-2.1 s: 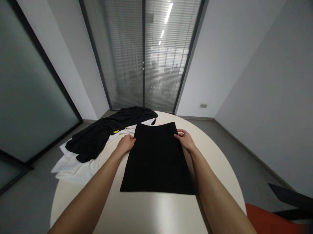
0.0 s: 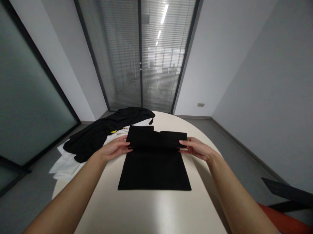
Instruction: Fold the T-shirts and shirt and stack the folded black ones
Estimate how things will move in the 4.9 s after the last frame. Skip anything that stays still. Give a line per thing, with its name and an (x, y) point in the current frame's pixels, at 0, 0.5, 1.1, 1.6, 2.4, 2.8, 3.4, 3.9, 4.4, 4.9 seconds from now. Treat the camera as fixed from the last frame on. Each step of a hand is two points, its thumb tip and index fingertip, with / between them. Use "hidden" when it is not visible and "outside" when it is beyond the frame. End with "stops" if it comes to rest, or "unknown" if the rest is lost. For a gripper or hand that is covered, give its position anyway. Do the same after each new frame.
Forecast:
plain black folded T-shirt: (156, 159) (155, 165) (155, 165) (155, 154) (155, 155) (155, 155) (154, 156) stops
left hand: (131, 145)/(134, 137) (130, 151)/(122, 154) (131, 143)/(132, 140) (131, 138)/(132, 132) (133, 154)/(134, 154) (128, 158)/(139, 151) (132, 165)/(137, 161) (139, 170)/(139, 165) (141, 167)/(145, 148) (143, 157)/(145, 143)
right hand: (179, 142)/(176, 141) (186, 169)/(175, 153) (180, 147)/(177, 139) (177, 141)/(174, 136) (174, 161)/(169, 154) (173, 156)/(168, 153) (176, 166)/(170, 161) (167, 165)/(172, 166) (162, 165)/(162, 146) (162, 150)/(164, 139)

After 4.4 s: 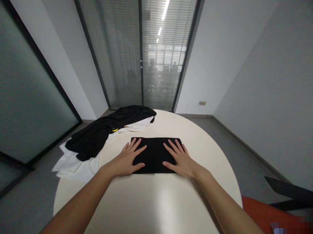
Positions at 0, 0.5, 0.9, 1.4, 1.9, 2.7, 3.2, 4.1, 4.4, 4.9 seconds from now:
plain black folded T-shirt: (156, 155) (156, 155) (155, 155) (156, 155) (156, 156) (162, 164) (172, 163) (174, 163) (176, 159) (181, 149)
left hand: (143, 165)/(147, 146) (144, 155)/(147, 141) (144, 153)/(143, 139) (135, 142)/(135, 141) (136, 143)/(136, 143) (142, 161)/(142, 145) (156, 187)/(157, 157) (158, 200)/(171, 176) (160, 188)/(172, 170) (157, 174)/(163, 157)
right hand: (164, 163)/(164, 144) (164, 148)/(165, 137) (164, 152)/(162, 143) (171, 167)/(157, 161) (186, 163)/(174, 151) (185, 143)/(188, 155) (180, 142)/(182, 145) (180, 143)/(182, 147) (182, 141)/(184, 145) (186, 134)/(189, 136)

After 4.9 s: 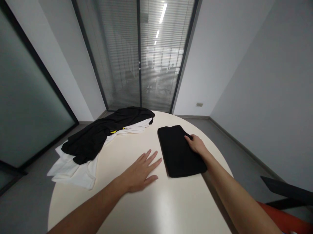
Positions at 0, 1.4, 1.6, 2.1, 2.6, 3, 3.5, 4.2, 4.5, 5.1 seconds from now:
plain black folded T-shirt: (180, 151) (203, 139) stops
black Nike logo T-shirt: (102, 131) (102, 131) (102, 131) (102, 131) (102, 131) (103, 130) (110, 131) (124, 138) (131, 145) (131, 145)
left hand: (157, 177)/(163, 160) (154, 171)/(157, 156) (154, 171)/(157, 156) (154, 171)/(157, 157) (145, 152)/(145, 142) (123, 137)/(120, 130) (135, 142)/(142, 132) (144, 150)/(150, 145) (141, 145)/(149, 141) (147, 158)/(156, 149)
right hand: (185, 136)/(188, 138) (186, 134)/(186, 128) (187, 139)/(184, 131) (187, 137)/(185, 129) (181, 139)/(180, 134) (172, 143)/(173, 142) (172, 143)/(173, 140) (167, 145)/(165, 136) (168, 151)/(164, 147) (165, 150)/(162, 148)

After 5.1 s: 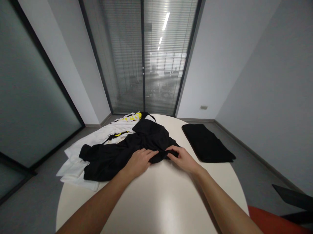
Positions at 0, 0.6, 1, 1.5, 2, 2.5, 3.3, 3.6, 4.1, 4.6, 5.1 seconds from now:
black Nike logo T-shirt: (134, 148) (134, 153) (130, 153) (132, 150) (136, 151) (138, 154) (140, 156) (140, 146) (139, 146) (140, 145) (146, 147)
left hand: (150, 162)/(159, 152) (146, 150)/(152, 145) (150, 158)/(153, 148) (135, 138)/(135, 137) (116, 135)/(116, 130) (125, 137)/(123, 134) (132, 148)/(132, 149) (134, 138)/(132, 132) (142, 147)/(142, 145) (147, 155)/(145, 136) (148, 147)/(148, 143)
right hand: (168, 154)/(165, 152) (170, 151)/(169, 152) (169, 157)/(165, 141) (175, 146)/(171, 142) (186, 138)/(182, 140) (185, 139)/(184, 139) (180, 148)/(177, 146) (183, 141)/(185, 132) (176, 150)/(174, 144) (176, 148)/(176, 139) (163, 155)/(161, 151)

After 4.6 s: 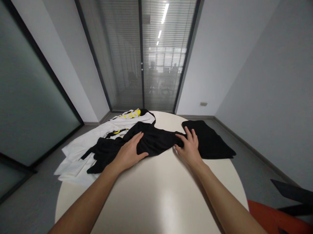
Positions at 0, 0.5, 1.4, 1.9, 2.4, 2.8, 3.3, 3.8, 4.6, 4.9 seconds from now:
black Nike logo T-shirt: (139, 143) (145, 144) (149, 144) (148, 145) (148, 145) (149, 145) (151, 149) (156, 150) (155, 145) (156, 143)
left hand: (146, 152)/(144, 134) (147, 144)/(147, 140) (147, 154)/(148, 143) (141, 138)/(138, 137) (142, 142)/(141, 139) (146, 148)/(147, 147) (149, 146)/(148, 142) (143, 138)/(141, 136) (141, 140)/(139, 138) (150, 150)/(146, 132)
right hand: (176, 145)/(176, 136) (162, 153)/(161, 149) (167, 150)/(165, 138) (177, 137)/(179, 136) (164, 154)/(158, 144) (159, 158)/(156, 146) (167, 150)/(161, 144) (180, 136)/(182, 136) (176, 140)/(177, 140) (166, 166)/(164, 149)

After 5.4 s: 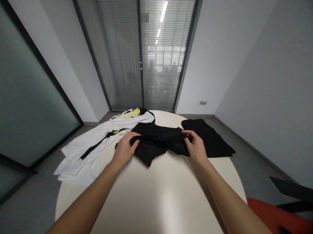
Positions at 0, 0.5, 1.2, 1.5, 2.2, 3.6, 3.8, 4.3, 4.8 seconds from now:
black Nike logo T-shirt: (155, 141) (155, 140) (154, 140) (155, 141) (155, 140) (158, 143) (158, 159) (159, 180) (158, 180)
left hand: (138, 140)/(140, 136) (133, 134)/(130, 132) (130, 134)/(128, 133) (134, 137)/(132, 137) (120, 130)/(117, 131) (135, 134)/(135, 136) (142, 158)/(143, 166) (148, 163)/(151, 144) (143, 154)/(139, 156)
right hand: (184, 136)/(181, 132) (185, 139)/(184, 141) (179, 139)/(175, 138) (187, 133)/(183, 132) (193, 131)/(192, 131) (191, 133)/(188, 138) (184, 161)/(181, 165) (172, 151)/(169, 145) (174, 156)/(174, 142)

